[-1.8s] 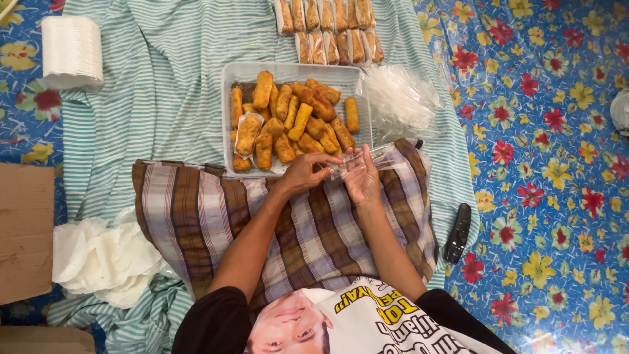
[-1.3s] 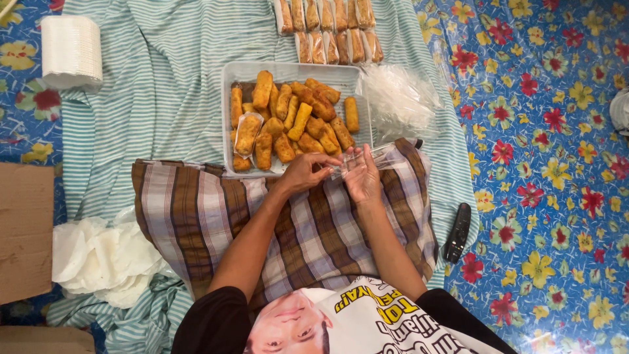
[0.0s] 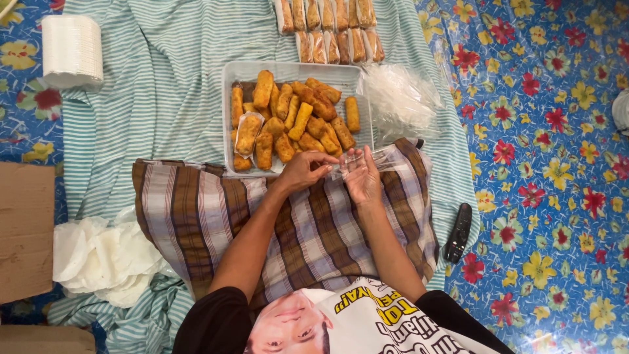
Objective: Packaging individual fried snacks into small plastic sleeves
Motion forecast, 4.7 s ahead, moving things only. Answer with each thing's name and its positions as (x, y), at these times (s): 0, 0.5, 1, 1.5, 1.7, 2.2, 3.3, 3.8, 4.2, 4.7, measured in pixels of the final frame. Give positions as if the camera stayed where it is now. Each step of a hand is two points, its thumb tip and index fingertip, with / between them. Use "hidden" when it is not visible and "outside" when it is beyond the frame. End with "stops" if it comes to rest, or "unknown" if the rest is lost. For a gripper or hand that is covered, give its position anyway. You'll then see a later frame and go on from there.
left hand: (332, 167)/(338, 159) (332, 167)/(338, 160) (332, 166)/(337, 158) (307, 142)/(309, 138) (286, 126)/(284, 125) (228, 115)/(226, 108) (271, 142)/(260, 141) (258, 133)/(253, 127) (249, 142)/(236, 125) (256, 140)/(242, 129)

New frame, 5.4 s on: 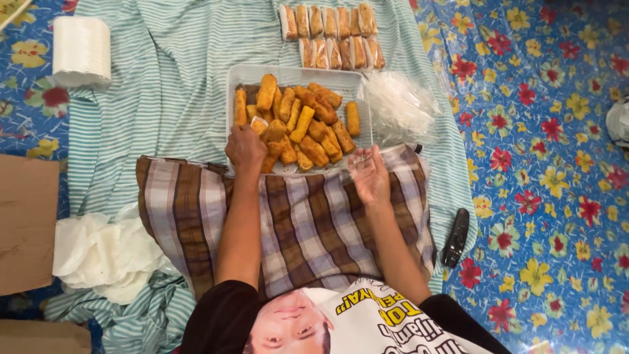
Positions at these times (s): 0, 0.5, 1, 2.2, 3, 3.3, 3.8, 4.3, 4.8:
clear plastic sleeve: (377, 162) (392, 113) (369, 115) (360, 125) (356, 124) (358, 128) (355, 126) (351, 128) (347, 125)
fried snack with white paper liner: (255, 130) (311, 131) (322, 144) (321, 141) (322, 145) (324, 146) stops
left hand: (258, 140)/(248, 132) (308, 147)/(304, 125) (321, 157)/(318, 136) (318, 154)/(315, 132) (319, 156)/(316, 136) (323, 157)/(320, 141) (323, 156)/(321, 139) (323, 154)/(319, 132) (327, 157)/(322, 131)
right hand: (376, 148)/(370, 148) (389, 104)/(390, 95) (366, 108)/(372, 96) (366, 113)/(359, 103) (367, 114)/(356, 103) (360, 115)/(354, 104) (361, 117)/(348, 111) (350, 120)/(336, 113) (337, 128)/(340, 115)

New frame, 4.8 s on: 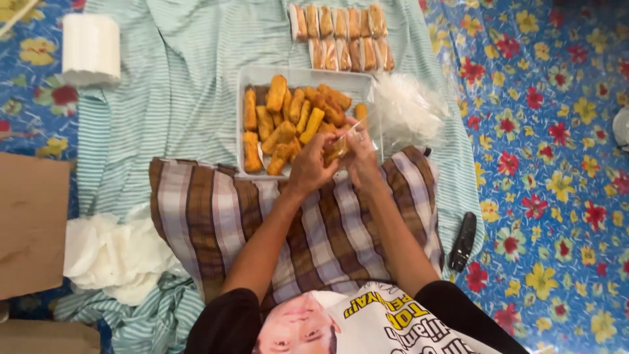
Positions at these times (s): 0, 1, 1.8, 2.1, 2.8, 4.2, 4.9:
clear plastic sleeve: (359, 130) (368, 133) (359, 117) (355, 116) (362, 122) (353, 126) (351, 124)
fried snack with white paper liner: (339, 148) (351, 151) (351, 132) (348, 128) (355, 133) (350, 129) (348, 128)
left hand: (339, 162)/(335, 136) (345, 167)/(346, 146) (345, 157)/(336, 129) (347, 157)/(340, 132) (349, 162)/(346, 141) (335, 150)/(329, 143) (335, 151)/(328, 153)
right hand: (349, 133)/(351, 120) (366, 132)/(362, 123) (338, 139)/(338, 126) (341, 136)/(341, 116) (364, 108)/(365, 96) (336, 134)/(344, 117) (355, 122)/(343, 112)

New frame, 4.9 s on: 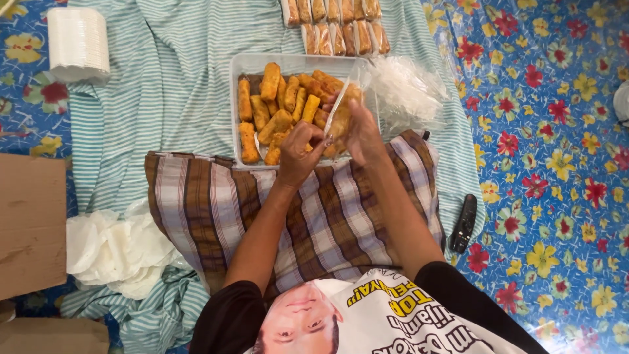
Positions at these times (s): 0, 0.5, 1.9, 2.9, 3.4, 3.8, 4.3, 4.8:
clear plastic sleeve: (346, 106) (345, 106) (349, 113) (377, 132) (363, 145) (361, 148) (346, 168) (345, 178)
fried snack with white paper liner: (343, 111) (342, 113) (346, 113) (381, 124) (364, 138) (362, 142) (344, 163) (342, 174)
left hand: (331, 135)/(324, 138) (332, 134)/(322, 137) (323, 130)/(318, 131) (337, 146)/(322, 135) (324, 135)/(316, 132) (323, 133)/(319, 135) (335, 137)/(332, 128) (342, 151)/(341, 144)
right hand: (350, 104)/(337, 95) (343, 103)/(344, 87) (316, 133)/(324, 119) (360, 140)/(365, 134) (353, 161)/(353, 150) (352, 165)/(351, 154) (347, 189)/(339, 177) (345, 197)/(333, 181)

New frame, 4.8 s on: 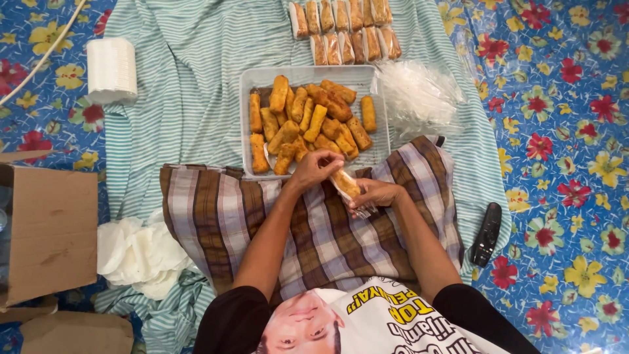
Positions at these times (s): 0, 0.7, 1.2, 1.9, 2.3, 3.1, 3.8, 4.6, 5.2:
clear plastic sleeve: (349, 189) (342, 181) (340, 179) (342, 179) (341, 178) (338, 180) (345, 171) stops
fried snack with white paper liner: (346, 185) (341, 179) (338, 178) (340, 178) (339, 177) (336, 179) (343, 169) (338, 171) (338, 171)
left hand: (343, 162)/(343, 155) (335, 162)/(333, 162) (331, 157)/(327, 159) (327, 156)/(322, 160) (326, 157)/(319, 160) (322, 160)/(329, 156) (337, 184)/(341, 148) (341, 191)/(341, 163) (341, 190)/(339, 165)
right hand: (350, 207)/(339, 192) (345, 200)/(338, 180) (348, 177)/(353, 176) (355, 174)/(363, 180) (354, 174)/(363, 180) (349, 177)/(359, 182) (360, 170)/(366, 176) (356, 169)/(353, 173) (356, 169)/(351, 172)

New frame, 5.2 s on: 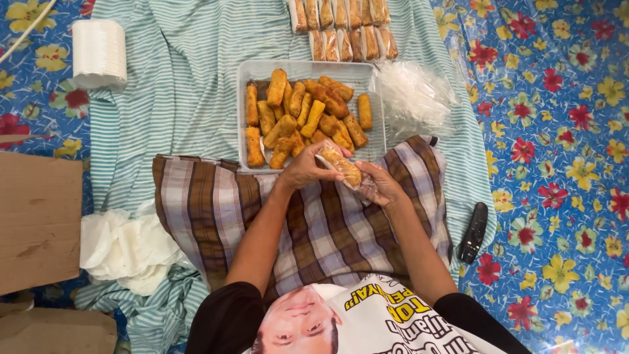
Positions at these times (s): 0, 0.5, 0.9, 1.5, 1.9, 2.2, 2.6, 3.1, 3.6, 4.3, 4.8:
clear plastic sleeve: (342, 167) (340, 168) (340, 168) (336, 165) (341, 172) (340, 173) (341, 176) (342, 175) (349, 167) (367, 156) (365, 156)
fried snack with white paper liner: (339, 164) (337, 164) (336, 164) (332, 161) (340, 169) (339, 170) (340, 173) (341, 172) (348, 163) (367, 150) (366, 149)
left hand: (344, 183)/(342, 157) (346, 185)/(343, 158) (343, 182)/(339, 155) (340, 175)/(336, 148) (346, 186)/(347, 159) (344, 183)/(344, 162) (342, 179)/(341, 159) (340, 172)/(337, 153) (330, 146)/(322, 137) (315, 136)/(310, 131) (315, 137)/(307, 131)
right hand: (356, 163)/(351, 166) (354, 164)/(349, 169) (352, 163)/(359, 179) (362, 174)/(356, 178) (345, 174)/(339, 156) (338, 182)/(330, 161) (336, 196)/(333, 180) (335, 196)/(334, 181) (340, 183)/(341, 172) (359, 163)/(353, 153) (358, 162)/(352, 153)

